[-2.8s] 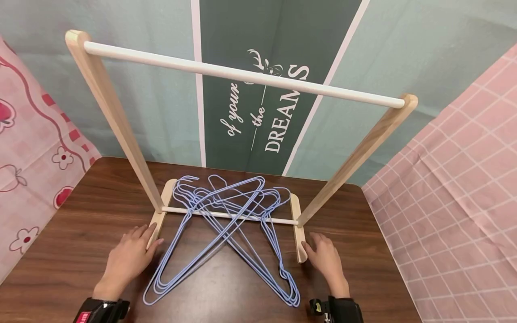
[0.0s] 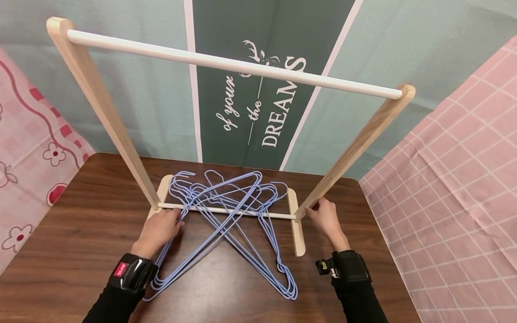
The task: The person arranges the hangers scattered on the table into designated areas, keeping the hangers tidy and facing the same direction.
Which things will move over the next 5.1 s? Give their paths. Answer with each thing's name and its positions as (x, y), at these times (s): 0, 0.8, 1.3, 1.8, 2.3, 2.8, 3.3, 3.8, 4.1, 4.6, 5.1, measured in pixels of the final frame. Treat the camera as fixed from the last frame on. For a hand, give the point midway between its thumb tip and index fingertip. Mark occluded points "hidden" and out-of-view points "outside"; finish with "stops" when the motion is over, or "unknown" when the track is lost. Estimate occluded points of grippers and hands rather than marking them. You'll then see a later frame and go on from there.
light blue wire hanger: (200, 224) (200, 224) (199, 225) (198, 224) (198, 225) (196, 226) (195, 226) (193, 226) (191, 225) (185, 223) (178, 221)
left hand: (181, 225) (183, 222) (184, 220) (184, 219) (182, 220) (180, 219) (178, 218) (177, 217) (176, 216) (169, 214) (163, 212)

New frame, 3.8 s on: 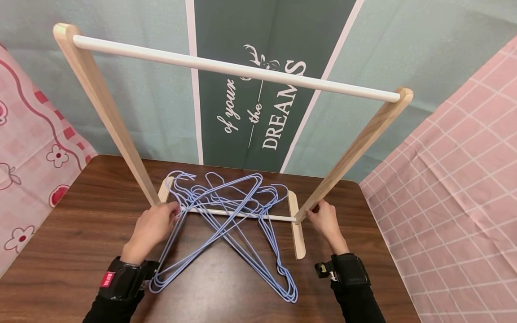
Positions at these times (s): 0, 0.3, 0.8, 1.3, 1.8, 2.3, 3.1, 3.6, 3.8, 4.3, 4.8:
light blue wire hanger: (194, 227) (192, 226) (185, 224) (179, 222) (171, 214) (164, 201) (149, 174) (137, 159) (129, 151) (113, 136) (117, 129)
left hand: (178, 218) (177, 217) (170, 216) (164, 214) (156, 209) (147, 195) (122, 167) (107, 148) (97, 141) (77, 119) (84, 108)

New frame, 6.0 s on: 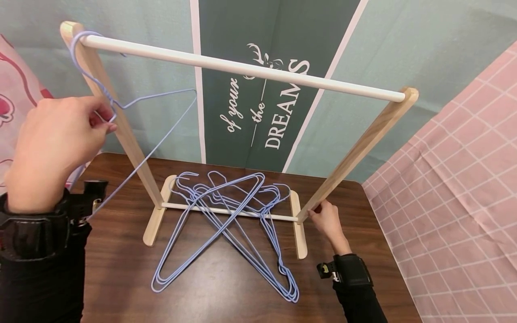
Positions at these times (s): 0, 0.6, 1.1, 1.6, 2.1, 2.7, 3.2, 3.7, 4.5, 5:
left hand: (111, 120) (110, 118) (103, 115) (119, 127) (151, 145) (172, 166) (182, 182) (185, 198) (185, 210) (185, 214)

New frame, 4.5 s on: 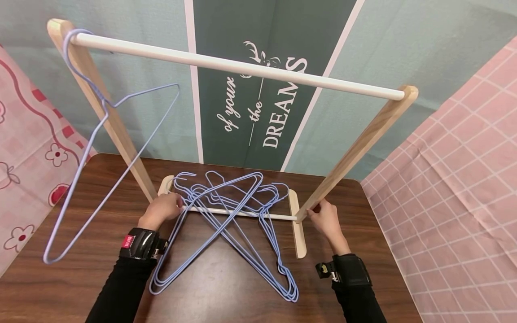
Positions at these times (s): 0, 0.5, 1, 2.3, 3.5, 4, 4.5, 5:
light blue wire hanger: (202, 224) (202, 224) (201, 224) (197, 219) (191, 214) (185, 209) (179, 206) (172, 201)
left hand: (182, 211) (183, 215) (182, 215) (183, 206) (180, 204) (175, 199) (168, 197) (161, 193)

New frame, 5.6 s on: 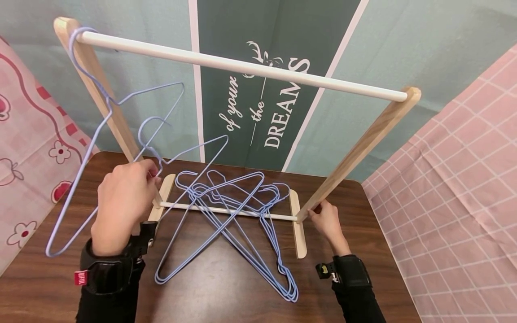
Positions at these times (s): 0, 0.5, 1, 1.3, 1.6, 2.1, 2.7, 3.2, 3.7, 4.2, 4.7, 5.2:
light blue wire hanger: (170, 186) (166, 169) (158, 158) (152, 151) (146, 147) (141, 141) (139, 134) (141, 142) (137, 142) (134, 141) stops
left hand: (157, 177) (151, 158) (137, 146) (130, 137) (125, 133) (113, 125) (113, 116) (120, 119) (117, 120) (114, 119) (118, 121) (145, 130)

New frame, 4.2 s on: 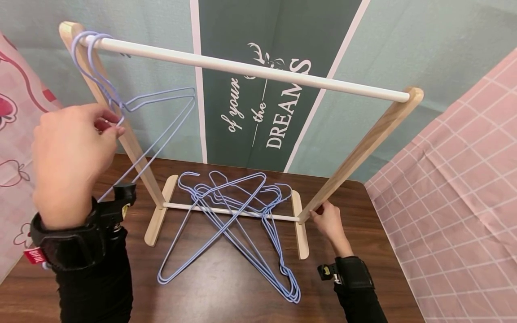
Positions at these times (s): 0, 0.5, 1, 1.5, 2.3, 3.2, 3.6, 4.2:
left hand: (117, 121) (120, 124) (147, 132) (172, 151) (188, 189) (192, 205) stops

